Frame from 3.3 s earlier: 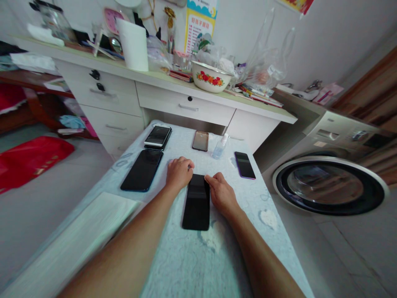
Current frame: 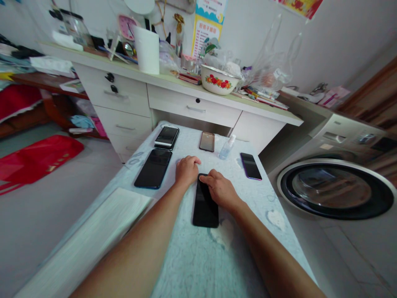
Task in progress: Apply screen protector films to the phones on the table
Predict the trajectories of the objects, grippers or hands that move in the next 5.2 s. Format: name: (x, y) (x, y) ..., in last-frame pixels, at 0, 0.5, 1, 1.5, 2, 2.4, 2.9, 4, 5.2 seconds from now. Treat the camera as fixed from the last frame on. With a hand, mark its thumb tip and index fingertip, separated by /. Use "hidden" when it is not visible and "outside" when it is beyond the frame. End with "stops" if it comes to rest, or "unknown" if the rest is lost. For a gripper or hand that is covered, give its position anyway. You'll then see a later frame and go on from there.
right hand: (209, 183)/(200, 181) (213, 186)/(203, 184) (210, 183)/(201, 183) (221, 181)/(214, 181) (213, 179)/(207, 179) (208, 179)/(200, 178) (206, 191)/(196, 192) (210, 193)/(201, 196) (210, 197)/(198, 196)

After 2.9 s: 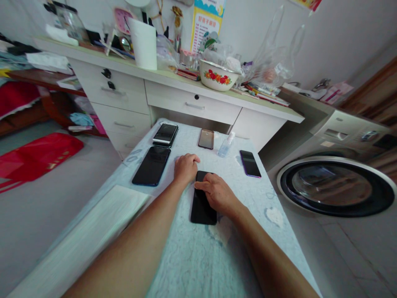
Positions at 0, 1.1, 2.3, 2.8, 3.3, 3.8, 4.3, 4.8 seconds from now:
left hand: (193, 163)/(199, 163) (194, 163)/(199, 163) (195, 164)/(199, 164) (195, 163)/(199, 164) (195, 164)/(199, 164) (197, 162)/(203, 161) (195, 186)/(202, 181) (202, 223)/(196, 186)
right hand: (205, 188)/(194, 189) (208, 190)/(199, 193) (209, 194)/(196, 194) (217, 178)/(210, 175) (217, 193)/(207, 195) (214, 187)/(206, 186) (210, 195)/(202, 199) (219, 192)/(210, 193)

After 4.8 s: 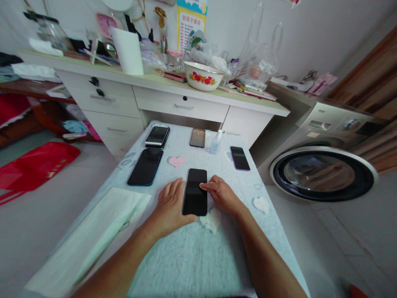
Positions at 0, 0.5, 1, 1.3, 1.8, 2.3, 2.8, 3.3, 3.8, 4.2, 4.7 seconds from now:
left hand: (193, 216)/(186, 183) (191, 215)/(187, 191) (191, 215)/(186, 193) (191, 216)/(186, 195) (190, 217)/(184, 198) stops
right hand: (208, 187)/(200, 188) (210, 178)/(204, 175) (211, 196)/(204, 198) (211, 204)/(204, 206) (210, 194)/(203, 196) (209, 194)/(202, 196) (206, 205)/(200, 209) (206, 207)/(200, 211) (205, 193)/(200, 194) (204, 210)/(199, 215) (207, 207)/(202, 210)

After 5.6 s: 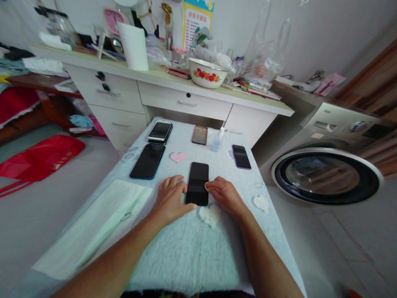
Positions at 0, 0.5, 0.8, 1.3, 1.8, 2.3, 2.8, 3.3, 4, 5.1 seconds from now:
left hand: (192, 205)/(185, 194) (192, 200)/(186, 191) (194, 198)/(187, 191) (192, 198)/(187, 192) (191, 198)/(186, 192) (189, 198)/(186, 193) (189, 198)/(186, 192) (188, 198)/(186, 188) (189, 197)/(186, 186) (187, 198)/(188, 181)
right hand: (209, 189)/(204, 189) (208, 198)/(205, 202) (209, 190)/(204, 191) (208, 193)/(202, 196) (203, 188)/(198, 190) (200, 188)/(196, 192) (204, 183)/(199, 185) (198, 176)/(195, 180) (195, 174)/(192, 177) (200, 196)/(195, 201)

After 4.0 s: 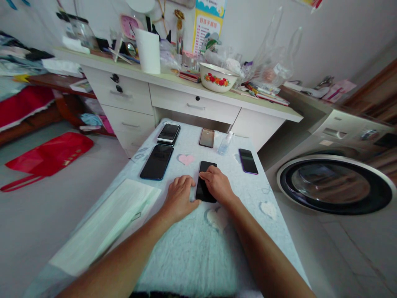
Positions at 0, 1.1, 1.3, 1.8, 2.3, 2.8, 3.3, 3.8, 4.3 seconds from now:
left hand: (197, 199)/(194, 188) (195, 200)/(197, 184) (196, 200)/(197, 184) (195, 200)/(197, 183) (187, 196)/(196, 183) (190, 191)/(197, 184) (192, 191)/(197, 183) (194, 191)/(197, 184) (194, 193)/(198, 185)
right hand: (203, 177)/(200, 180) (209, 199)/(204, 204) (207, 198)/(202, 202) (208, 186)/(204, 188) (201, 199)/(198, 203) (204, 201)/(201, 207) (199, 203)/(196, 207) (208, 204)/(205, 210) (221, 205)/(214, 210)

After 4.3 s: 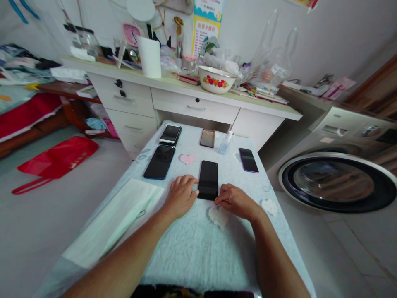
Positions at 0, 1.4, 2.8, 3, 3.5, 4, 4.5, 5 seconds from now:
right hand: (221, 202)/(215, 208) (206, 198)/(201, 200) (206, 196)/(202, 199) (211, 188)/(207, 189) (221, 179)/(217, 178) (221, 183)/(219, 181) (219, 186)/(216, 186) (218, 187)/(215, 189)

